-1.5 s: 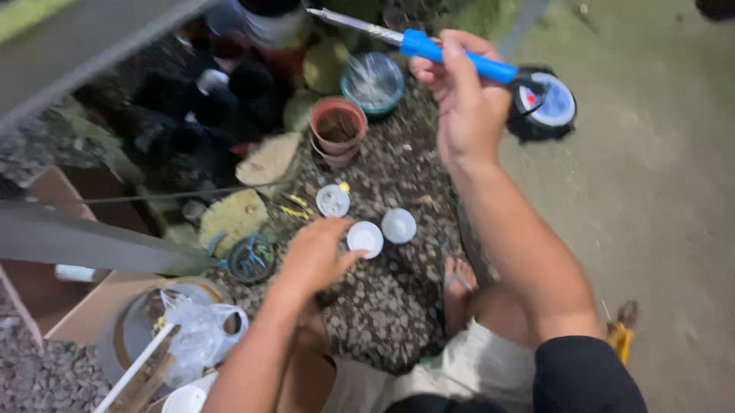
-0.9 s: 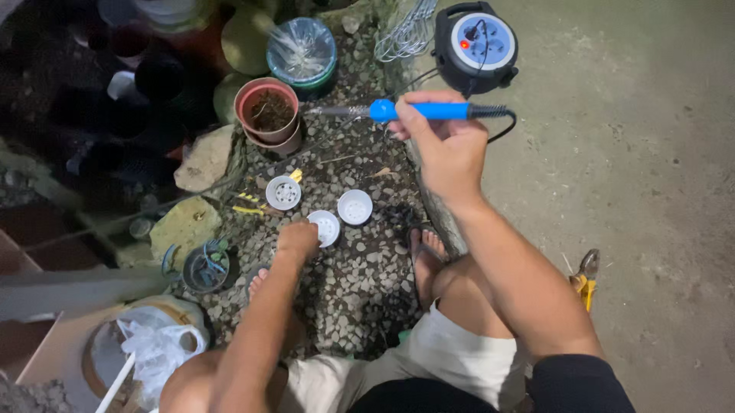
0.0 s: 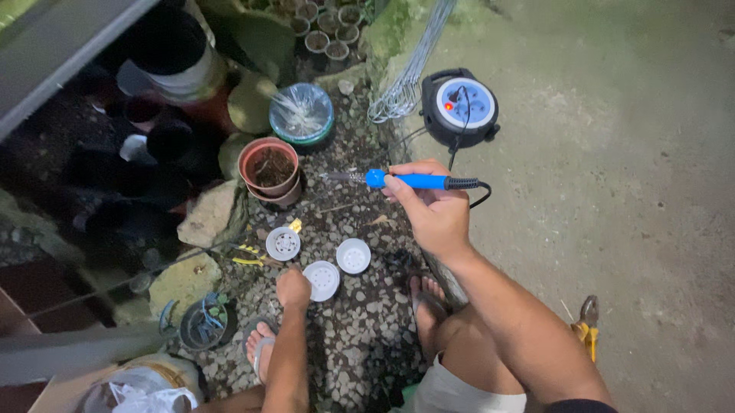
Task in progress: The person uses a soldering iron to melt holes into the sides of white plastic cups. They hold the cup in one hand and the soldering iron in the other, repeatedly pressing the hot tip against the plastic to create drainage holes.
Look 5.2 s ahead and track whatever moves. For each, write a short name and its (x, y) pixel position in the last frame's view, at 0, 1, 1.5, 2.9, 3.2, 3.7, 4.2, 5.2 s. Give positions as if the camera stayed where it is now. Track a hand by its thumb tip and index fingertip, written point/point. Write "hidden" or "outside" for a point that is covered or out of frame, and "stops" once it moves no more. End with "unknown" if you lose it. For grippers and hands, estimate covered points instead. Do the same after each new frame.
blue soldering iron: (393, 180) (354, 169) (438, 198) (436, 279) (436, 279) (428, 274) (424, 272) (449, 171)
white plastic cup: (320, 280) (341, 243) (258, 221) (254, 228) (254, 228) (251, 224) (252, 224) (240, 224)
left hand: (301, 264)/(300, 263) (357, 274)/(327, 230) (266, 243)/(246, 205) (269, 258)/(237, 205) (271, 258)/(237, 206) (271, 253)/(232, 204) (271, 254)/(233, 203) (252, 243)/(254, 197)
right hand: (395, 183)/(399, 172) (355, 168)/(361, 161) (465, 199)/(480, 193) (466, 290)/(493, 271) (461, 290)/(490, 270) (445, 290)/(481, 269) (440, 298)/(476, 267) (484, 165)/(496, 166)

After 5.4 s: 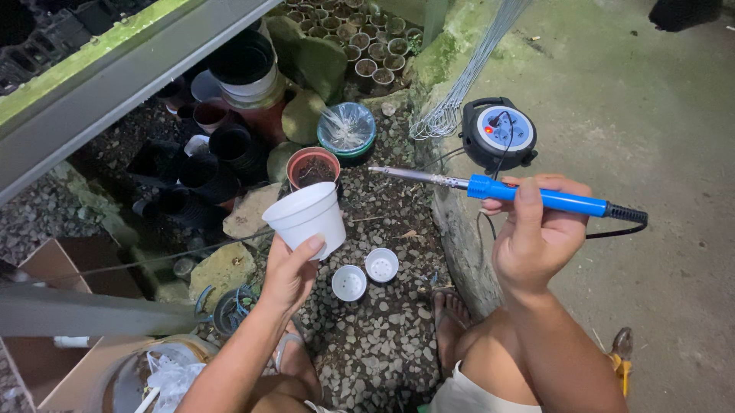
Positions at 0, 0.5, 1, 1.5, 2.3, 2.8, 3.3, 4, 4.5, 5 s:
blue soldering iron: (496, 190) (496, 193) (452, 266) (439, 284) (461, 285) (461, 284) (460, 283) (458, 281) (457, 280) (463, 280)
white plastic cup: (307, 221) (312, 218) (340, 229) (339, 229) (317, 214) stops
left hand: (318, 238)/(316, 201) (332, 251)/(314, 203) (350, 277)/(329, 213) (348, 275)/(337, 220) (333, 249)/(304, 199) (336, 250)/(306, 198) (336, 251)/(306, 198) (336, 249)/(304, 197) stops
right hand: (531, 186)/(540, 188) (537, 194)/(544, 195) (469, 291)/(497, 267) (461, 310)/(489, 288) (480, 303)/(513, 289) (479, 300)/(509, 284) (476, 299)/(507, 284) (472, 298)/(503, 281) (469, 298)/(500, 282) (478, 294)/(510, 279)

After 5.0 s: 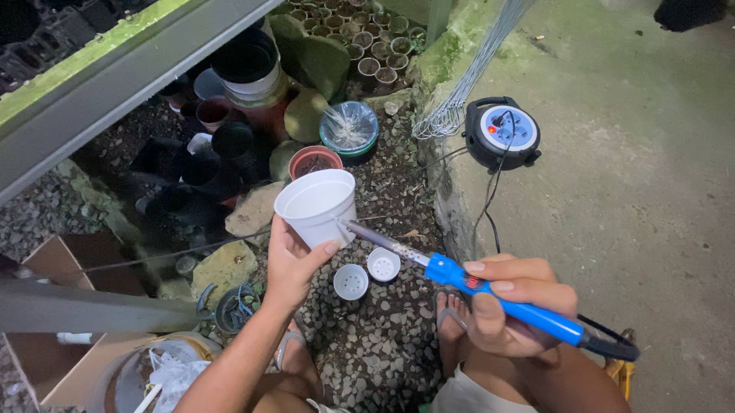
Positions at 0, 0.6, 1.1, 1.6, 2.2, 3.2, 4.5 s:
blue soldering iron: (464, 280) (492, 207) (495, 190) (463, 192) (460, 205) (481, 290) (467, 282)
white plastic cup: (318, 210) (308, 216) (318, 222) (348, 248) (347, 255) (320, 219) (322, 219)
left hand: (334, 244)/(302, 192) (315, 239)/(316, 202) (333, 254)/(329, 209) (349, 297)/(341, 227) (348, 305)/(342, 234) (337, 253)/(310, 204) (340, 256)/(310, 206)
right hand: (479, 294)/(512, 279) (519, 207)/(534, 204) (528, 188)/(537, 189) (508, 186)/(503, 183) (509, 203)/(504, 194) (504, 302)/(537, 290) (482, 298)/(515, 283)

